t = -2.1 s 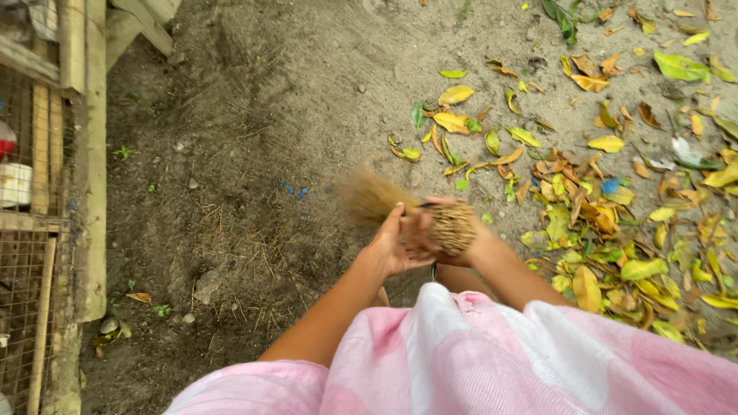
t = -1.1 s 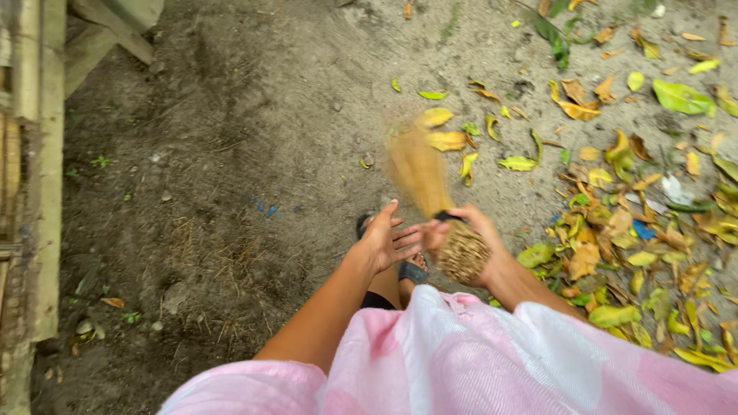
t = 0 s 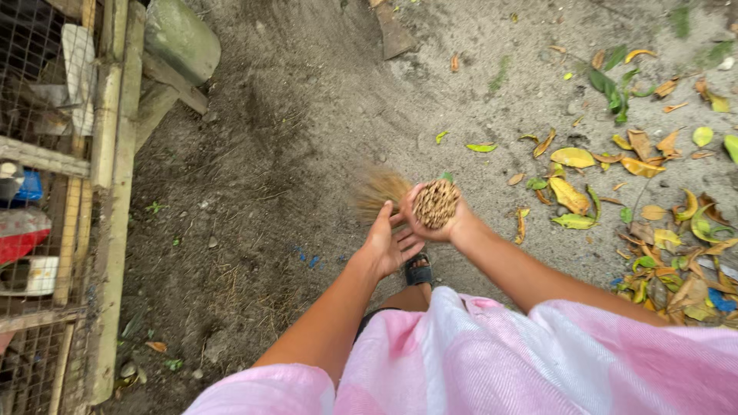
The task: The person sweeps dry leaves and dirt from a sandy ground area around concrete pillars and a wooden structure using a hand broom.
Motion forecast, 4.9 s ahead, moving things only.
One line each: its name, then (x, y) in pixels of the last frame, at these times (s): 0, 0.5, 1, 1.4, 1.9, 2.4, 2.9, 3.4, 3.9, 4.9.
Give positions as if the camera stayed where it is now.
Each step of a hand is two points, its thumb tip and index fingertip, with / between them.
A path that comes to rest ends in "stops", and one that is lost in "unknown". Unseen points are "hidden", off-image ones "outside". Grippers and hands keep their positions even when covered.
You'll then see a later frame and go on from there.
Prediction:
stick hand broom: (415, 199) (456, 190) (537, 201) (658, 208) (651, 199) outside (513, 124) (655, 88) (581, 85) outside
pile of dry yellow and green leaves: (675, 248) (675, 248) (675, 248) outside outside outside outside outside outside outside
left hand: (391, 203)/(412, 216) (414, 197)/(432, 215) (461, 199)/(475, 214) (546, 201)/(550, 216) (612, 192)/(605, 206) (627, 199)/(624, 216) (480, 123)/(493, 143) (528, 98)/(537, 113) (525, 80)/(533, 96) (719, 79)/(718, 100)
right hand: (438, 182)/(430, 184) (465, 180)/(459, 187) (535, 190)/(519, 197) (661, 197)/(651, 201) (695, 197)/(700, 200) outside (524, 107)/(508, 114) (647, 82)/(631, 87) (602, 77)/(577, 82) outside

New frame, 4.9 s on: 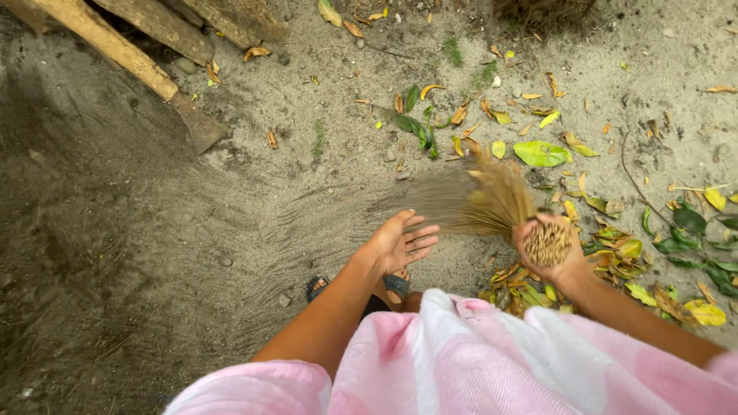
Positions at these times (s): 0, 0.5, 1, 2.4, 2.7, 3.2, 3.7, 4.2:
stick hand broom: (519, 217) (382, 150) (213, 80) outside outside outside outside outside
pile of dry yellow and green leaves: (600, 265) (529, 141) stops
left hand: (413, 211)/(428, 217) (350, 156)/(362, 177) (173, 100)/(201, 110) outside outside outside outside outside
right hand: (544, 216)/(532, 220) (395, 146)/(386, 155) (224, 66)/(220, 71) outside outside outside outside outside

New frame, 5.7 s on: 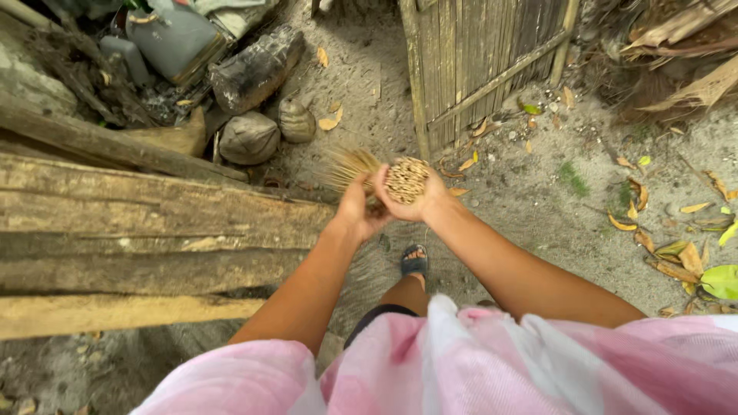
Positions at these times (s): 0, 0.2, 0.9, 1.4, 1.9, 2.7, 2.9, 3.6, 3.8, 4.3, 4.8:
stick hand broom: (384, 179) (448, 187) (570, 229) (529, 169) (536, 175) outside outside (684, 136) (716, 136) (666, 90) (681, 53)
left hand: (365, 174)/(381, 184) (407, 180)/(409, 200) (485, 205)/(492, 224) (489, 179)/(504, 199) (522, 168)/(540, 188) (629, 212)/(626, 226) (654, 214)/(648, 230) (598, 117)/(591, 139) (628, 91)/(611, 121) (646, 99)/(627, 126) (675, 61)/(660, 109)
right hand: (399, 163)/(393, 163) (478, 180)/(459, 169) (588, 220)/(570, 219) (548, 158)/(522, 151) (559, 179)/(541, 169) outside outside (730, 138)/(710, 139) outside/(716, 139) (719, 101)/(694, 99) (719, 55)/(709, 48)

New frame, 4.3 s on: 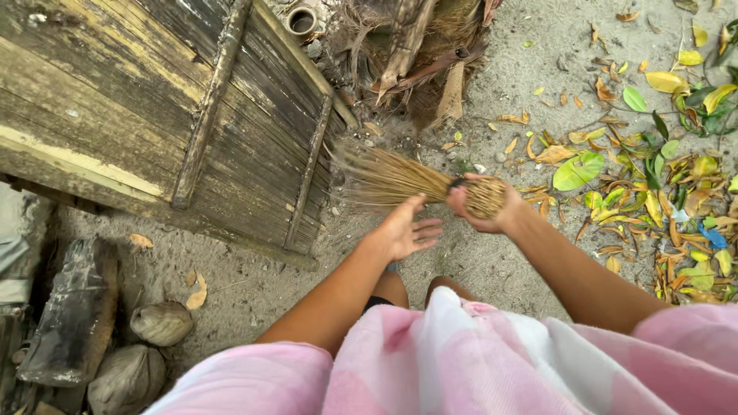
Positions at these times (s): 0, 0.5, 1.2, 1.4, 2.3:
stick hand broom: (429, 186) (416, 168) (580, 171) (537, 166) (657, 178)
left hand: (422, 195)/(427, 206) (418, 158)/(438, 182) (538, 172)/(535, 196) (524, 167)/(534, 188) (607, 178)/(597, 196)
right hand: (469, 175)/(452, 185) (441, 153)/(431, 157) (609, 165)/(596, 174) (561, 152)/(562, 158) (704, 172)/(684, 182)

